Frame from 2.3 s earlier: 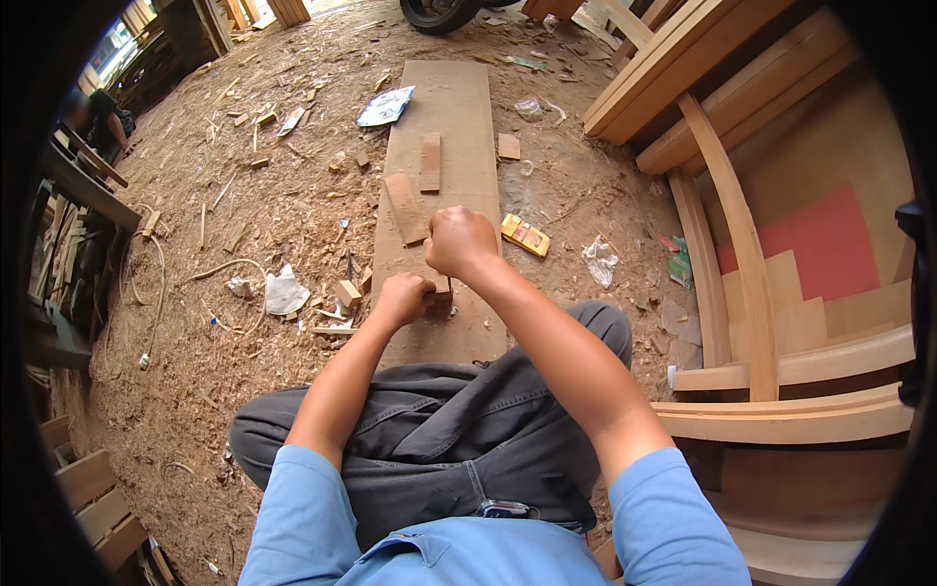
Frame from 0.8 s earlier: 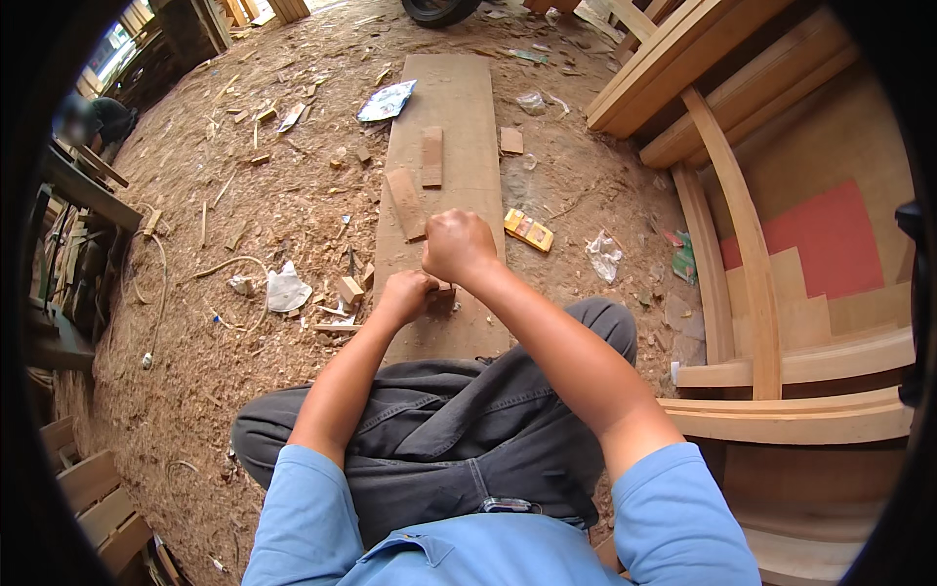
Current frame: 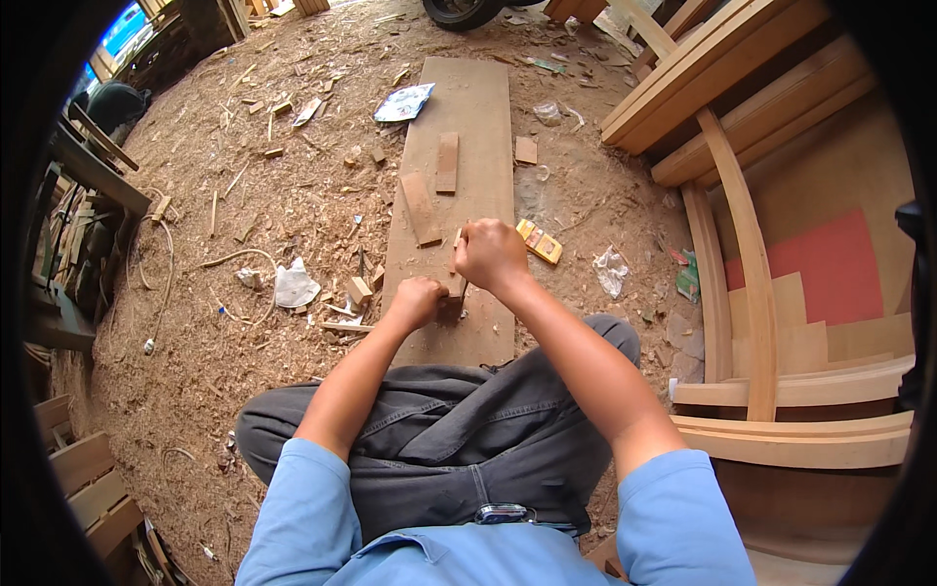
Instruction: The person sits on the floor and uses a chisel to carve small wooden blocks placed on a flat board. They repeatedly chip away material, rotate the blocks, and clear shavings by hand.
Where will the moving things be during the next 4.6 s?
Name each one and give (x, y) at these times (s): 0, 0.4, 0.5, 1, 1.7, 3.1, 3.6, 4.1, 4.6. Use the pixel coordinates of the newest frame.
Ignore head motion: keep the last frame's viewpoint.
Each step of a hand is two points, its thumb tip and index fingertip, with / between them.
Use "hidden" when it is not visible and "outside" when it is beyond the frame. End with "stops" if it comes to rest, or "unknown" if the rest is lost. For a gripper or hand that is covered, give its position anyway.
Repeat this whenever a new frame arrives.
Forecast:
steel chisel with wooden handle: (466, 278) (464, 289) (463, 288) (462, 299) (462, 283) (454, 290) (460, 280) (458, 282) (469, 284)
right hand: (463, 242)/(468, 245) (456, 252)/(462, 256) (457, 251)/(463, 254) (447, 255)/(455, 258) (460, 250)/(468, 253) (451, 257)/(459, 259) (456, 255)/(466, 255) (458, 260)/(466, 261) (471, 257)/(478, 259)

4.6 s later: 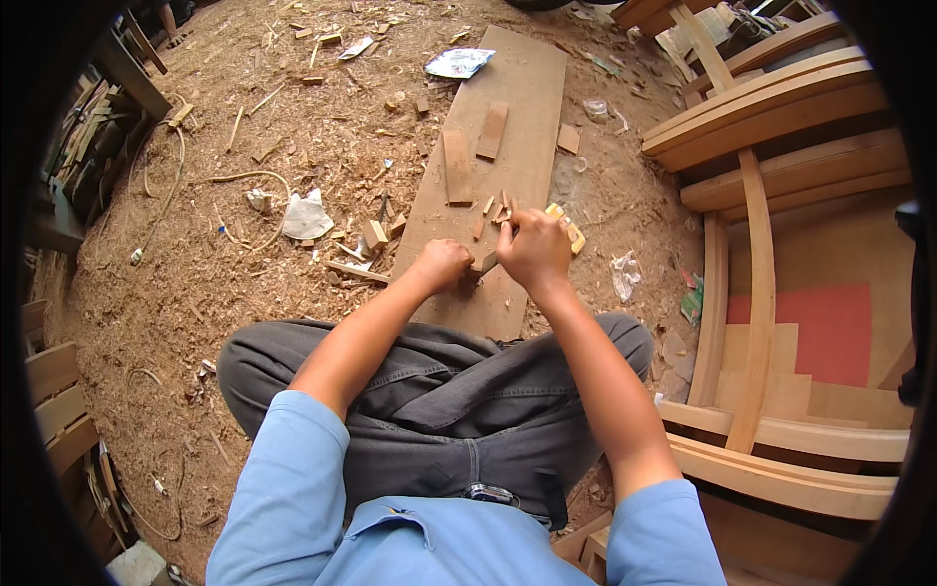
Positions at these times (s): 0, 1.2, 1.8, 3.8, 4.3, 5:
right hand: (508, 225)/(514, 229) (506, 231)/(512, 235) (502, 223)/(509, 228) (496, 236)/(504, 240) (509, 219)/(517, 221) (488, 234)/(494, 235)

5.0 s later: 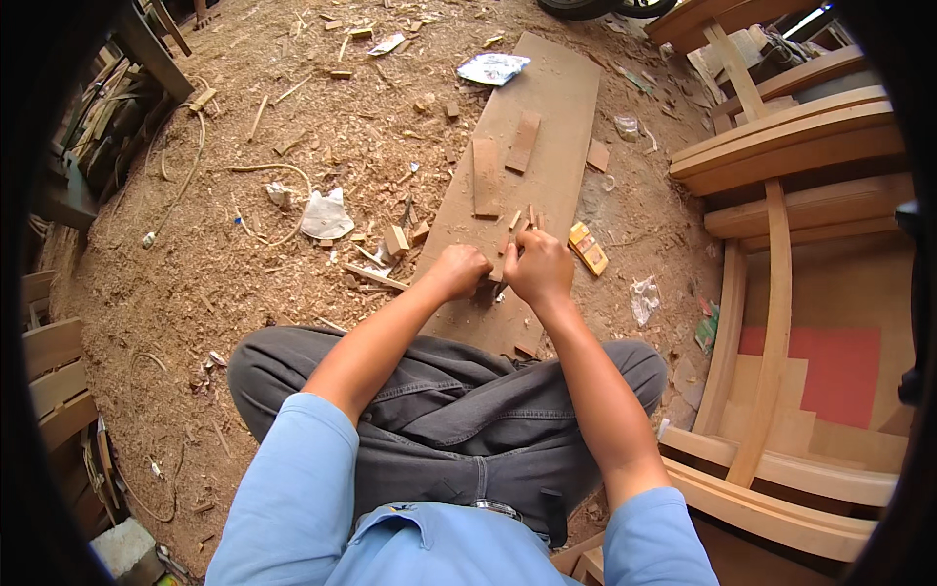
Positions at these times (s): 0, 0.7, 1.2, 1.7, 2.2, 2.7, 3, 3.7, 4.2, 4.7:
steel chisel with wooden handle: (508, 267) (533, 270) (543, 288) (543, 297) (543, 297) (543, 297) (546, 297) (532, 287) (520, 301) (523, 266)
small reddish-brown wooden block: (485, 286) (486, 280) (478, 265) (478, 265) (478, 266) (478, 266) (478, 266) (483, 269) (484, 274) (494, 285)
left hand: (479, 280)/(477, 278) (477, 278)/(477, 270) (468, 267)/(467, 259) (464, 262)/(466, 258) (465, 262)/(467, 259) (467, 267)/(466, 260) (466, 266)/(467, 261) (475, 272)/(474, 264) (478, 275)/(476, 267) (488, 283)/(486, 276)
right hand: (513, 251)/(520, 252) (556, 219)/(554, 238) (564, 274)/(583, 282) (530, 346)/(545, 338) (527, 346)/(529, 338) (554, 249)/(558, 253) (568, 279)/(603, 274) (544, 264)/(554, 238) (526, 280)/(532, 262) (534, 244)/(543, 234)

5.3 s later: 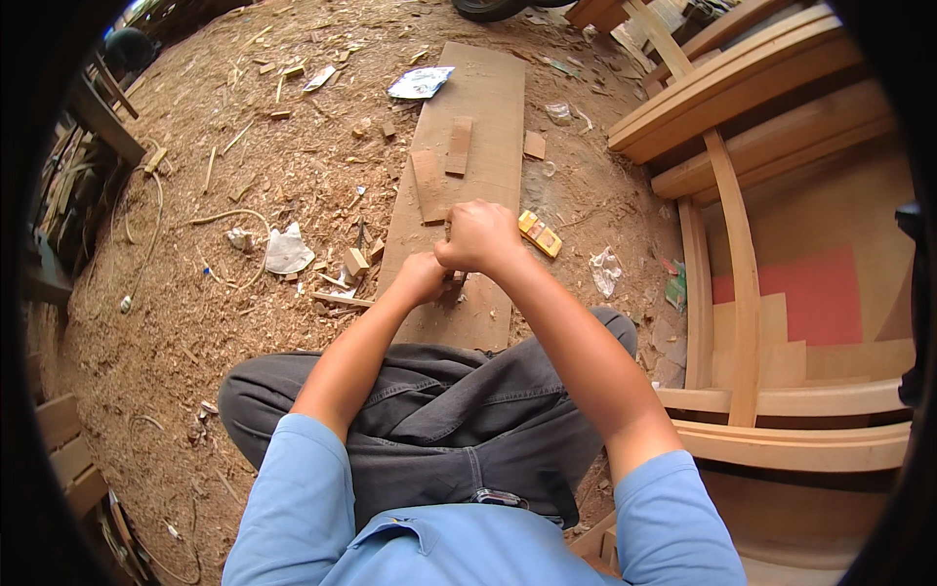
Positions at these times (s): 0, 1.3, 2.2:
steel chisel with wooden handle: (452, 261) (470, 264) (473, 263)
right hand: (453, 244)/(462, 237) (472, 234)/(474, 226) (469, 237)/(474, 228)

